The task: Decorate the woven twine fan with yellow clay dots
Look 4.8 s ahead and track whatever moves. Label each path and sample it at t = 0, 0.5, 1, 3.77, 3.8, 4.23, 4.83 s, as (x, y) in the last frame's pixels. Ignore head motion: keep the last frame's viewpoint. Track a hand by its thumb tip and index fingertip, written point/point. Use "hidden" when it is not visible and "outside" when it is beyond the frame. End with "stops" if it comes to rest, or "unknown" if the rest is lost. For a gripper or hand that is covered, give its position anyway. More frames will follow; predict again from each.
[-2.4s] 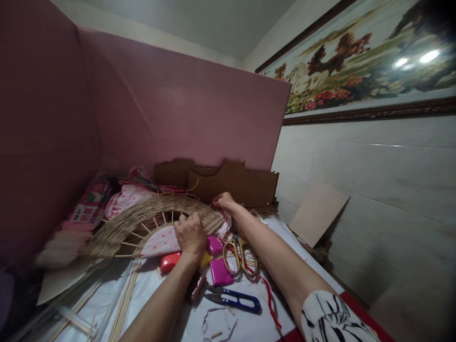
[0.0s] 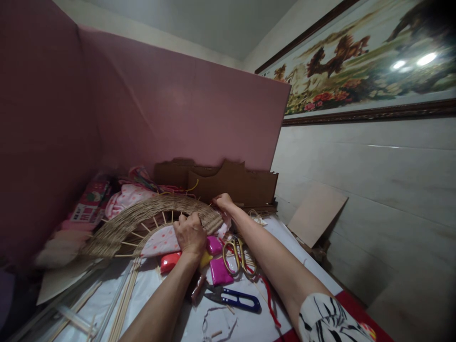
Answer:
woven twine fan: (152, 219) (153, 219) (153, 219) (266, 199) (266, 198) (271, 209) (262, 216)
ball of twine: hidden hidden hidden (186, 206) (188, 205) (188, 203) (208, 301)
small red scrap: hidden hidden hidden (346, 220) (346, 220) (350, 229) (350, 239)
left hand: (197, 226)/(199, 218) (196, 226)/(199, 219) (197, 225)/(199, 219) (182, 212)/(184, 209) (183, 209)/(184, 206) (191, 205)/(181, 198) (202, 319)/(207, 286)

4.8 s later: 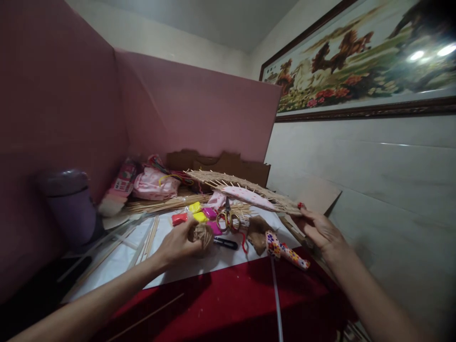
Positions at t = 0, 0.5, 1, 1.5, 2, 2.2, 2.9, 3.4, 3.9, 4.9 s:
woven twine fan: (244, 191) (215, 200) (208, 214) (194, 225) (176, 233) (178, 233) (175, 231) stops
ball of twine: (202, 236) (200, 223) hidden hidden hidden hidden hidden hidden hidden hidden
small red scrap: (301, 205) (274, 208) (269, 213) (256, 224) (246, 234) (247, 230) (261, 231) (231, 258) hidden hidden
left hand: (198, 243)/(202, 229) (194, 233)/(192, 216) (132, 216)/(139, 217) (134, 237)/(132, 228) (115, 243)/(114, 234) (121, 252)/(117, 240) (148, 255)/(143, 235) (226, 256)/(228, 258) (238, 254)/(231, 261) (225, 258)/(227, 259)
right hand: (296, 208)/(301, 204) (268, 211)/(271, 205) (267, 213)/(266, 212) (256, 223)/(255, 226) (245, 232)/(245, 234) (247, 228)/(251, 229) (258, 229)/(257, 232) (233, 254)/(232, 256) (237, 247)/(235, 248) (286, 255)/(276, 240)

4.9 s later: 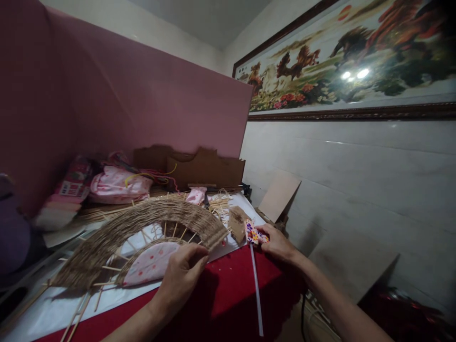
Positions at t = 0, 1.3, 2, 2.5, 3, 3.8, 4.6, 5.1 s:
floral hot glue gun: (255, 235) (279, 212) (250, 210) (253, 223) (257, 222) (251, 222) (251, 226) (251, 226)
left hand: (206, 256)/(209, 257) (245, 253)/(249, 255) (192, 233)/(192, 233) (241, 238)/(244, 242) (233, 206)/(234, 207) (233, 201)/(231, 201) (218, 332)/(223, 332) unknown
right hand: (262, 243)/(253, 230) (271, 219)/(267, 214) (249, 223)/(249, 215) (260, 230)/(251, 220) (259, 227)/(256, 211) (254, 231)/(252, 210) (290, 236)/(285, 232) (297, 290)/(300, 302)

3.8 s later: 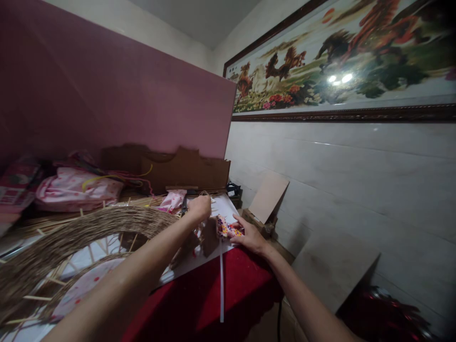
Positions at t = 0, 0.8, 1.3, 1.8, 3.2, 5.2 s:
left hand: (210, 206)/(208, 207) outside unknown
right hand: (231, 240)/(232, 215) (267, 245)/(264, 239) (274, 307)/(277, 320) (257, 301)/(263, 320) (177, 220)/(178, 220) (159, 230)/(162, 224)

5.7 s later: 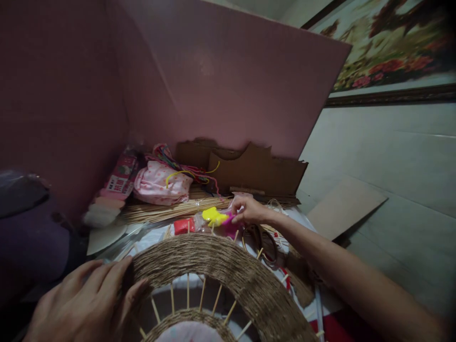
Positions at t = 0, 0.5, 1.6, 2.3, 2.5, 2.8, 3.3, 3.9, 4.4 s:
magenta clay packet: (230, 226) (280, 216) hidden hidden hidden hidden hidden hidden hidden
right hand: (232, 222)/(236, 217) (284, 208)/(282, 207) unknown

